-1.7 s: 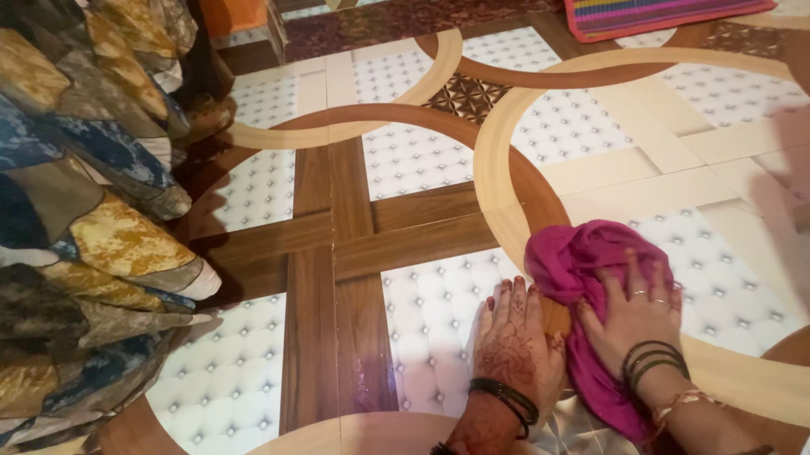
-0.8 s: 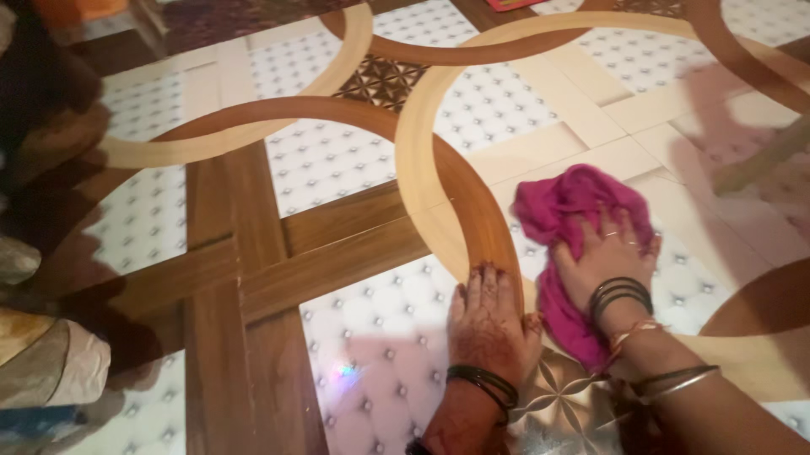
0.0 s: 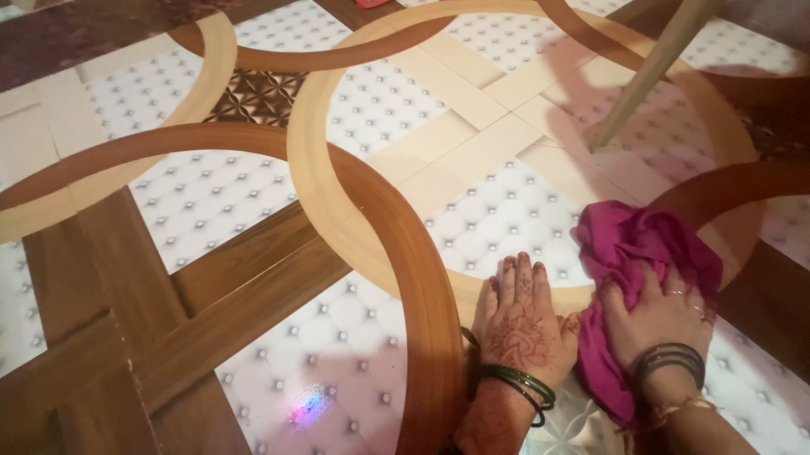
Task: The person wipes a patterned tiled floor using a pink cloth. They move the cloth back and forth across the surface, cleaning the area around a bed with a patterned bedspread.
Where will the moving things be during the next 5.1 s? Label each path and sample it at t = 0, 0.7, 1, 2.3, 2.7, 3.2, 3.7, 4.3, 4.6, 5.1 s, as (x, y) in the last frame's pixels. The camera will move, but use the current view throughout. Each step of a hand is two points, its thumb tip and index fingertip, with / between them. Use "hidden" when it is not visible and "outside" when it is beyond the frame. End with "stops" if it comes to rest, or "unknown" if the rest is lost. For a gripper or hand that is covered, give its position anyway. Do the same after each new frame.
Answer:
pink cloth: (637, 273) (594, 262) (521, 258) (309, 266) (263, 292) (340, 243) (492, 203) (357, 307) (318, 349) (446, 274)
left hand: (576, 317)/(532, 262) (540, 326)/(509, 272) (473, 326)/(444, 278) (273, 338)/(241, 303) (242, 339)/(209, 314) (301, 302)/(269, 270) (358, 319)/(326, 280) (294, 351)/(265, 314) (267, 358)/(241, 319) (329, 340)/(302, 303)
right hand: (609, 284)/(650, 257) (553, 274)/(589, 246) (478, 280)/(507, 240) (284, 304)/(296, 255) (254, 336)/(251, 283) (326, 261)/(342, 217) (475, 223)/(501, 197) (329, 347)/(351, 295) (314, 420)/(315, 351) (446, 299)/(459, 253)

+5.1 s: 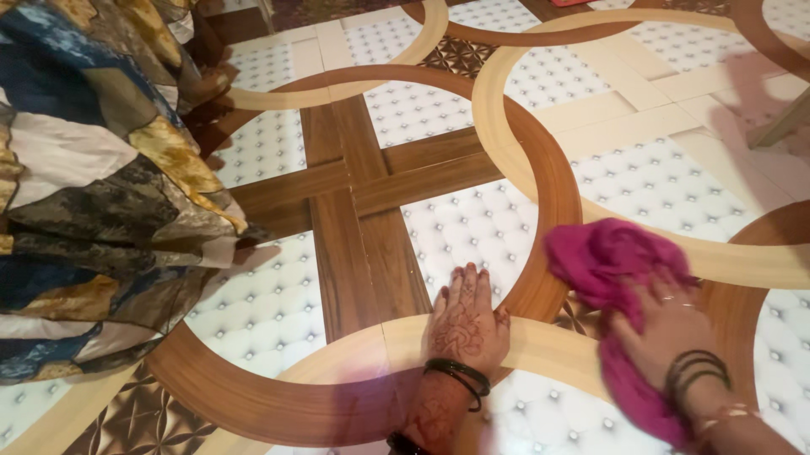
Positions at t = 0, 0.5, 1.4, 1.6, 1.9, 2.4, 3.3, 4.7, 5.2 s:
pink cloth: (618, 291) (643, 262) (625, 220) (686, 230) (741, 268) (606, 258) (667, 290) (659, 213) (611, 156)
left hand: (502, 310)/(481, 271) (511, 315)/(484, 272) (549, 273)/(528, 229) (580, 285)/(555, 236) (589, 301)/(567, 253) (547, 291)/(531, 254) (581, 301)/(562, 258) (572, 238)/(556, 202) (524, 190)/(505, 163)
right hand: (614, 315)/(637, 274) (600, 270)/(640, 244) (613, 229)/(646, 206) (665, 236)/(696, 218) (706, 272)/(746, 263) (569, 273)/(602, 245) (631, 294)/(668, 275) (639, 226)/(667, 203) (589, 162)/(615, 144)

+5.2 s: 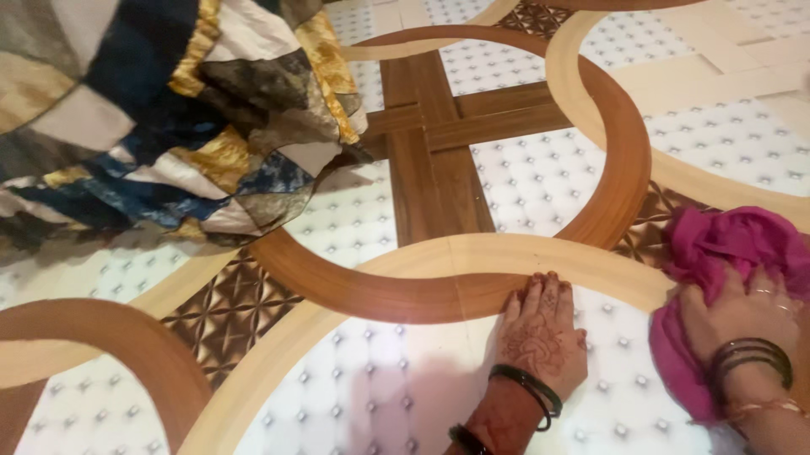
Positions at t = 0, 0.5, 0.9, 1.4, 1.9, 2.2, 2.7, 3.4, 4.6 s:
pink cloth: (728, 278) (603, 238) (560, 195) (504, 185) (473, 185) (519, 174) (641, 180) (586, 198) (554, 204)
left hand: (581, 333)/(558, 281) (545, 273)/(527, 240) (507, 239)/(488, 205) (474, 213)/(458, 193) (451, 202)/(435, 176) (493, 196)/(479, 164) (543, 194)/(529, 168) (532, 215)/(523, 186) (521, 224)/(506, 198)
right hand: (690, 282)/(735, 258) (564, 252)/(595, 220) (526, 213)/(546, 181) (481, 208)/(492, 177) (468, 212)/(467, 181) (513, 189)/(519, 161) (624, 187)/(650, 170) (558, 217)/(582, 193) (530, 224)/(540, 189)

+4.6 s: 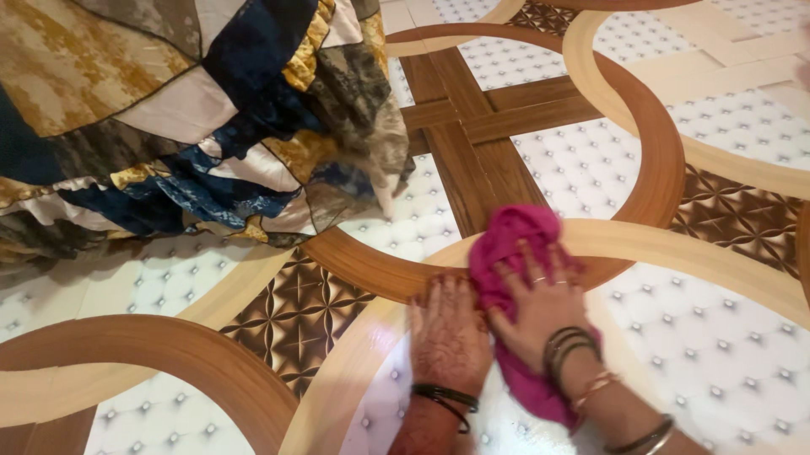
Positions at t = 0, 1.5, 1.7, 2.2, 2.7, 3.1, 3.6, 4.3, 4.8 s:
pink cloth: (521, 281) outside outside outside (730, 303) (554, 262) (459, 278) (434, 274) (512, 221)
left hand: (480, 316)/(459, 277) (799, 418)/(757, 346) (797, 422)/(756, 352) (778, 431)/(743, 359) (643, 381)/(610, 322) (501, 334)/(468, 291) (420, 337)/(389, 298) (417, 295)/(382, 273) (500, 260)/(470, 227)
right hand: (493, 311)/(502, 259) outside outside outside (673, 303)/(719, 274) (513, 278)/(537, 238) (420, 302)/(435, 254) (425, 294)/(417, 259) (505, 232)/(509, 203)

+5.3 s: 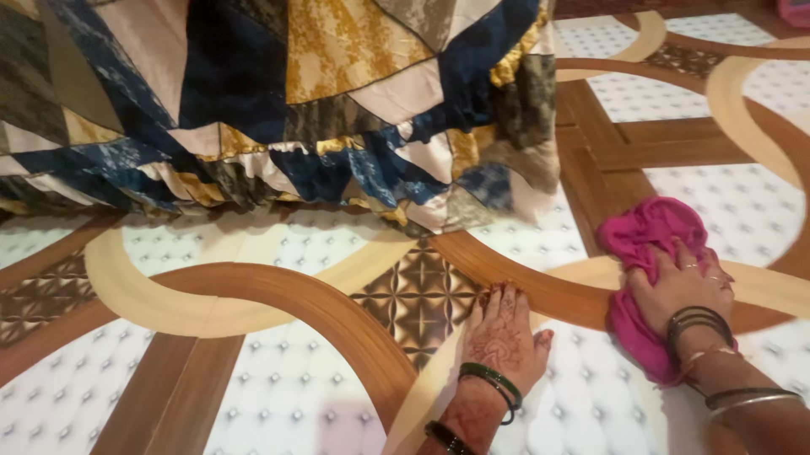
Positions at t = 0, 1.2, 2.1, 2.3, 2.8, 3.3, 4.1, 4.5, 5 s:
pink cloth: (652, 263) (574, 337) (663, 314) (637, 302) (509, 300) (583, 243) (720, 283) (651, 312) (652, 309)
left hand: (547, 334)/(515, 291) (548, 368)/(535, 320) (574, 349)/(545, 307) (558, 336)/(533, 295) (475, 303)/(456, 267) (568, 283)/(543, 247) (611, 335)/(588, 291) (564, 352)/(537, 308) (575, 343)/(555, 302)
right hand: (633, 272)/(653, 242) (565, 363)/(572, 320) (631, 324)/(659, 295) (596, 308)/(625, 281) (488, 323)/(484, 291) (579, 251)/(582, 224) (703, 288)/(728, 270) (614, 317)/(637, 290) (612, 314)/(636, 279)

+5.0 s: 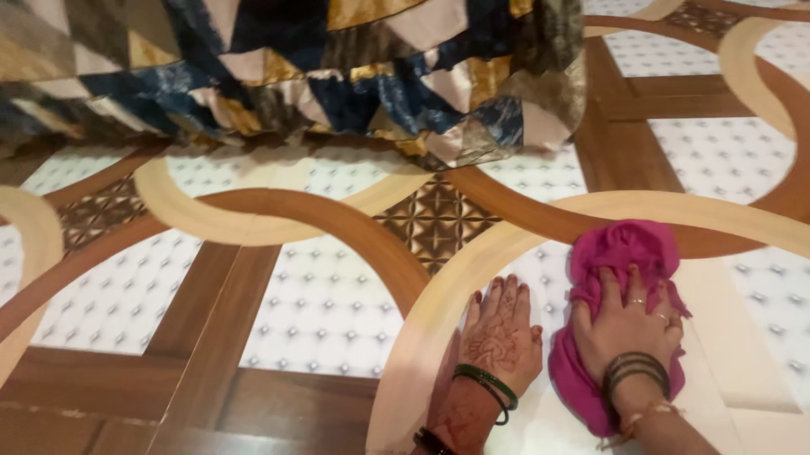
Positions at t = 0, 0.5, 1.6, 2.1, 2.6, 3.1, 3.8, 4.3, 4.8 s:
pink cloth: (618, 297) (514, 262) (547, 236) (563, 222) (486, 182) (489, 214) (539, 261) (599, 296) (465, 284)
left hand: (536, 330)/(519, 287) (448, 309)/(421, 273) (481, 271)/(454, 242) (498, 255)/(479, 223) (454, 220)/(434, 188) (464, 228)/(448, 198) (489, 311)/(463, 276) (492, 328)/(472, 290) (434, 304)/(422, 262)
right hand: (577, 301)/(605, 266) (478, 279)/(490, 241) (530, 250)/(548, 219) (531, 226)/(553, 200) (449, 189)/(463, 160) (473, 236)/(468, 208) (540, 281)/(546, 252) (563, 311)/(588, 279) (445, 317)/(444, 278)

